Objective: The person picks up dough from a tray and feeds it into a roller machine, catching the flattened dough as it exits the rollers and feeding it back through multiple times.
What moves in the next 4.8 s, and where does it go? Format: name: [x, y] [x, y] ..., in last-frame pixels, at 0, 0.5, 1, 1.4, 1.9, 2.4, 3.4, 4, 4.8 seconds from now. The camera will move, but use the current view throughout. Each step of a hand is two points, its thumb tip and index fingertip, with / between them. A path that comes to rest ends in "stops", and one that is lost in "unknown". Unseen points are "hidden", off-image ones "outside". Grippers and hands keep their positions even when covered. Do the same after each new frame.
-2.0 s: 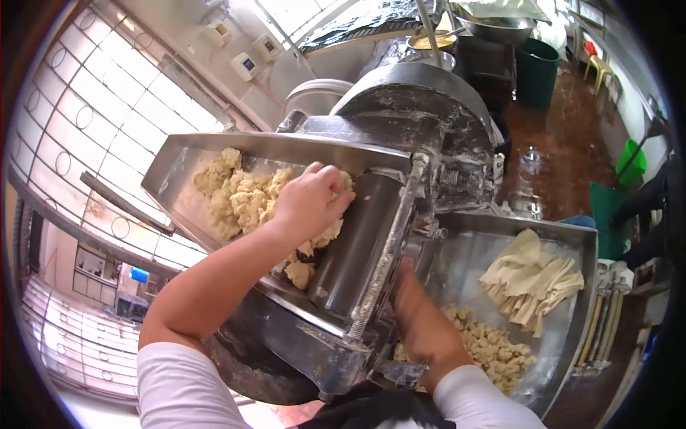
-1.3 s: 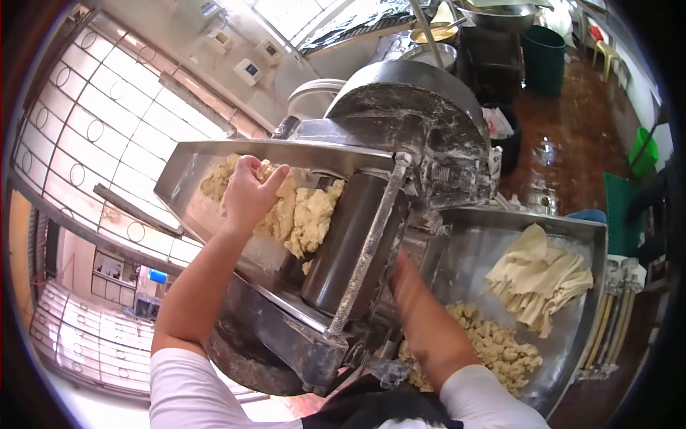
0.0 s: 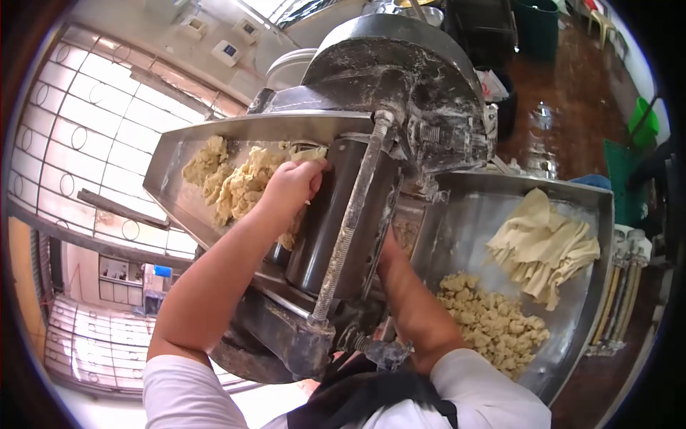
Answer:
large batch of pale dough: [255, 188] [279, 200] [286, 210] [288, 201] [285, 212] [294, 199] [292, 198] [294, 199] [386, 247]
left hand: [324, 162]/[318, 187] [264, 163]/[257, 170] [295, 174]/[280, 175] [275, 151]/[268, 161] [279, 162]/[277, 178] [291, 146]/[282, 164] [308, 160]/[291, 177] [300, 151]/[294, 163] [286, 135]/[280, 152]

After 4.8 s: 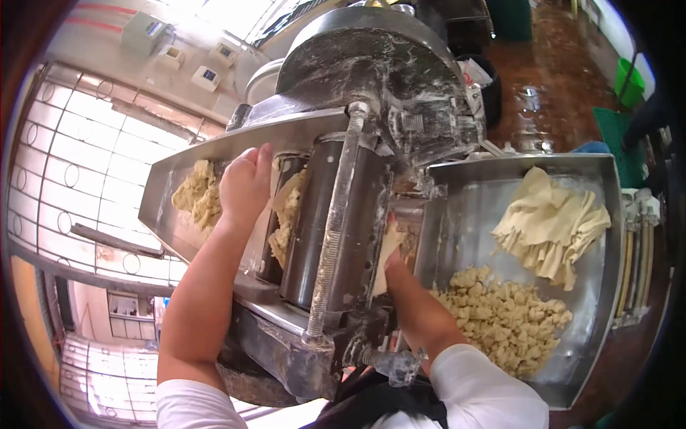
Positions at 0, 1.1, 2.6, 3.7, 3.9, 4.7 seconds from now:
large batch of pale dough: [390, 252] [401, 245] [555, 223] stops
small batch of pale dough: [197, 193] [197, 193] [197, 193] [242, 216] [247, 216] [259, 217]
left hand: [268, 144]/[264, 164] [263, 137]/[262, 165] [234, 144]/[233, 161] [210, 186]/[221, 188] [221, 184]/[229, 189] [223, 184]/[235, 190]
right hand: [394, 211]/[368, 205] [417, 214]/[390, 205] [599, 208]/[585, 207] [540, 276]/[541, 271] [526, 272]/[527, 266] [463, 245]/[455, 245]

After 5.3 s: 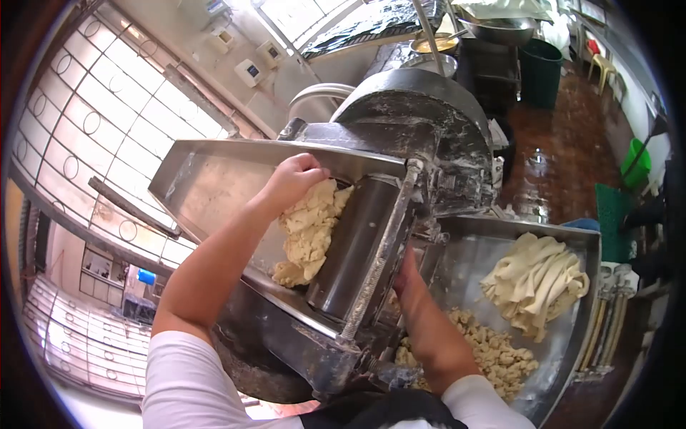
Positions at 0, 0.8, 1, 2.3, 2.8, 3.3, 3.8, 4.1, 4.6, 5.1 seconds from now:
small batch of pale dough: [309, 231] [320, 228] [324, 227] [335, 228] [332, 224] [334, 215] [347, 206] [366, 208] [356, 203] [337, 206]
left hand: [326, 172]/[322, 174] [319, 170]/[320, 176] [325, 165]/[325, 170] [340, 157]/[303, 153] [334, 158]/[300, 157] [336, 156]/[301, 157] [318, 148]/[316, 160] [358, 160]/[348, 179] [338, 148]/[330, 170] [307, 130]/[304, 150]
right hand: [399, 225]/[374, 225] [376, 236]/[357, 236] [381, 235]/[363, 235] [384, 221]/[364, 221] [389, 228]/[369, 225] [384, 227]/[364, 224] [401, 230]/[378, 225] [408, 228]/[384, 219] [403, 229]/[378, 222] [410, 230]/[385, 220]

